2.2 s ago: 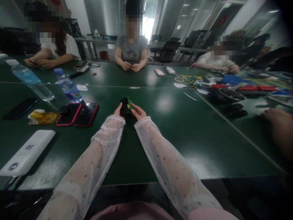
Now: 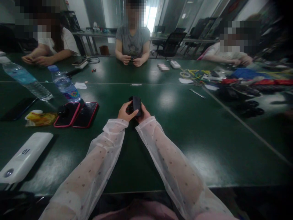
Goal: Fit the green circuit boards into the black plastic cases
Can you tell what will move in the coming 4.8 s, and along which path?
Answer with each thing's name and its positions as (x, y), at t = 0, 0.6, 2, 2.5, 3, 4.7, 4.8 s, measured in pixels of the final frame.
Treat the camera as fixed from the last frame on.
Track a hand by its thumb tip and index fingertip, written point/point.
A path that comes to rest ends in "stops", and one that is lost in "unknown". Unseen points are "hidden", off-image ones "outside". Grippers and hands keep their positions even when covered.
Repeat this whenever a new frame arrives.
black plastic case: (136, 106) (125, 104) (130, 110) (129, 109) stops
green circuit board with small screen: (137, 106) (140, 106) (137, 107) (134, 107) (130, 107) (142, 107) (142, 107)
left hand: (138, 110)/(133, 101) (121, 104)/(125, 101) (129, 102)/(129, 105) unknown

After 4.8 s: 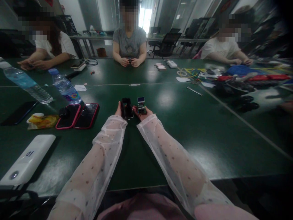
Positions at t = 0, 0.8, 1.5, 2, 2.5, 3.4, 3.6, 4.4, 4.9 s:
green circuit board with small screen: (141, 106) (138, 105) (134, 105) (125, 107) (126, 107) (129, 107) (129, 107) (124, 109) (122, 110)
left hand: (120, 101)/(130, 102) (120, 100)/(132, 101) (120, 99)/(129, 103) (118, 101)/(129, 102) (118, 102)/(129, 101) (128, 101)/(131, 102) (128, 102)/(131, 102) (121, 100)/(131, 102) (114, 102)/(128, 102)
right hand: (144, 105)/(137, 103) (139, 104)/(140, 101) (132, 107)/(136, 99) (133, 106)/(133, 102) (138, 105)/(137, 107) (128, 110)/(133, 107) (128, 111)/(132, 106) (127, 114)/(132, 103) (127, 114)/(129, 101)

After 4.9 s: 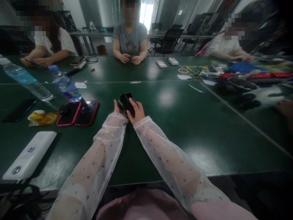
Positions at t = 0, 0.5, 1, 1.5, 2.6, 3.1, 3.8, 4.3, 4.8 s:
black plastic case: (128, 103) (146, 99) (141, 103) (142, 104) (135, 102) (131, 104) (129, 106) (127, 107) (128, 108)
right hand: (128, 112)/(129, 99) (145, 106)/(148, 96) (142, 109)/(142, 100) (140, 109)/(145, 99) (135, 109)/(142, 99) (131, 111)/(136, 101) (128, 114)/(132, 102) (128, 116)/(129, 104) (130, 116)/(129, 104)

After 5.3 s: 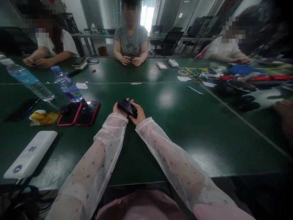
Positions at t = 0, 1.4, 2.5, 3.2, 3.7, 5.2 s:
black plastic case: (128, 108) (137, 106) (138, 106) (138, 106) (139, 106) (136, 108)
right hand: (131, 117)/(131, 104) (139, 113)/(142, 104) (142, 108)/(144, 101) (142, 106)/(143, 102) (143, 105)/(144, 102) (140, 107)/(140, 102)

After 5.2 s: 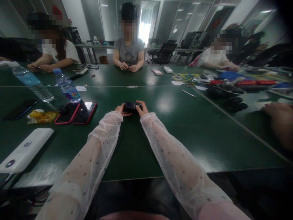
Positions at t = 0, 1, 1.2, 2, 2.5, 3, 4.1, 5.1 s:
black plastic case: (132, 108) (126, 110) (126, 110) (143, 98) (139, 104) (139, 106) (139, 105) (129, 107)
left hand: (124, 103)/(128, 105) (117, 104)/(119, 107) (117, 103)/(120, 107) (122, 115)/(121, 103) stops
right hand: (135, 106)/(135, 102) (129, 116)/(128, 104) (129, 116)/(129, 104) (141, 104)/(149, 98) (139, 110)/(143, 102) (139, 111)/(145, 102) (141, 111)/(144, 103) (132, 112)/(134, 103)

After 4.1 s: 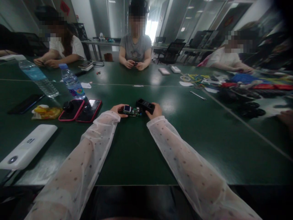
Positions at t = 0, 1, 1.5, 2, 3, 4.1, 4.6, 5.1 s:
black plastic case: (145, 106) (135, 107) (133, 112) (134, 113) (134, 113) (135, 112) (143, 102) (154, 102)
left hand: (127, 118)/(128, 106) (128, 117)/(128, 104) (128, 111)/(127, 103) (126, 104)/(127, 105) (128, 105)/(128, 106) (127, 103)/(128, 105) (130, 115)/(128, 104) (129, 117)/(129, 106)
right hand: (147, 112)/(151, 104) (139, 113)/(141, 103) (137, 119)/(137, 108) (138, 119)/(137, 109) (137, 119)/(137, 109) (138, 118)/(139, 108) (145, 109)/(149, 102) (154, 107)/(161, 102)

